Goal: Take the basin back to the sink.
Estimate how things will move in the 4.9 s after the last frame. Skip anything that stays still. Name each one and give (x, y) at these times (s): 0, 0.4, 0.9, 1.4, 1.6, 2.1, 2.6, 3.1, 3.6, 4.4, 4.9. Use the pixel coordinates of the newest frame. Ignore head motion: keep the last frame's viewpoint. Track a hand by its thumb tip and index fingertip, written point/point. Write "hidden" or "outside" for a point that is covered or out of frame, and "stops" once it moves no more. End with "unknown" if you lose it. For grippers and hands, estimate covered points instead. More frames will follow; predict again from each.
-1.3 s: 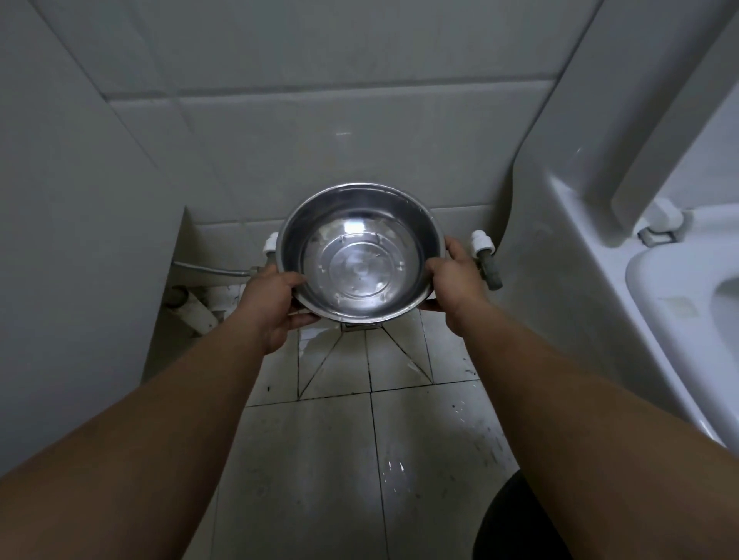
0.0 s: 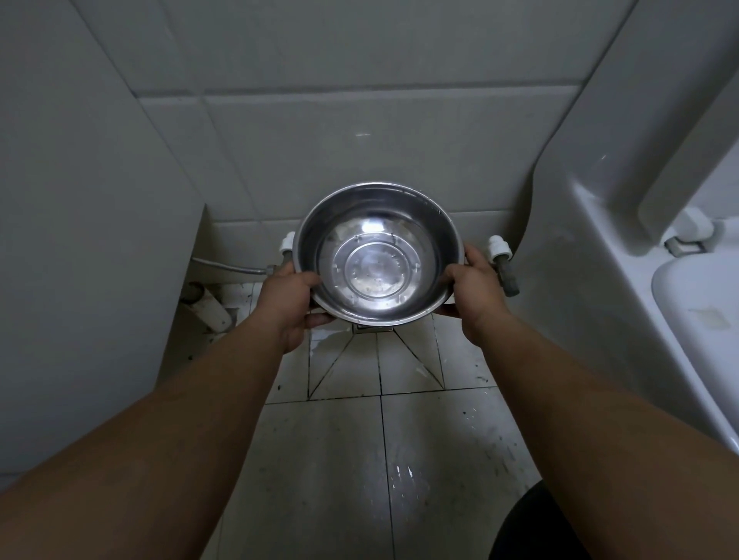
stainless steel basin: (378, 254) (380, 252) (383, 247) (398, 239) (412, 208) hidden hidden hidden hidden hidden hidden
left hand: (321, 285)/(321, 257) (320, 279)/(318, 249) (322, 279)/(323, 249) (322, 283)/(324, 236) (316, 259)/(316, 206) unknown
right hand: (443, 281)/(441, 242) (444, 280)/(443, 241) (448, 274)/(449, 232) (481, 273)/(484, 217) (521, 248)/(515, 186) unknown

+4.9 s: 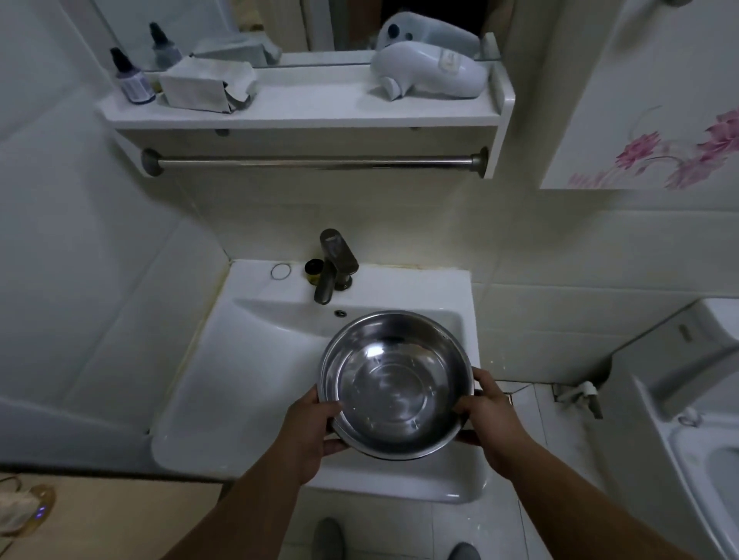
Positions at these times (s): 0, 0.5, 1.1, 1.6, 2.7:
stainless steel basin: (395, 384) (344, 382) (334, 378) (323, 378) (322, 377)
left hand: (343, 409)/(347, 384) (303, 400)/(309, 379) (291, 399)/(301, 381) (282, 397)/(289, 379) (276, 401)/(284, 385)
right hand: (456, 410)/(455, 370) (388, 408)/(393, 375) (374, 399)/(375, 370) (364, 392)/(368, 370) (362, 389)/(375, 373)

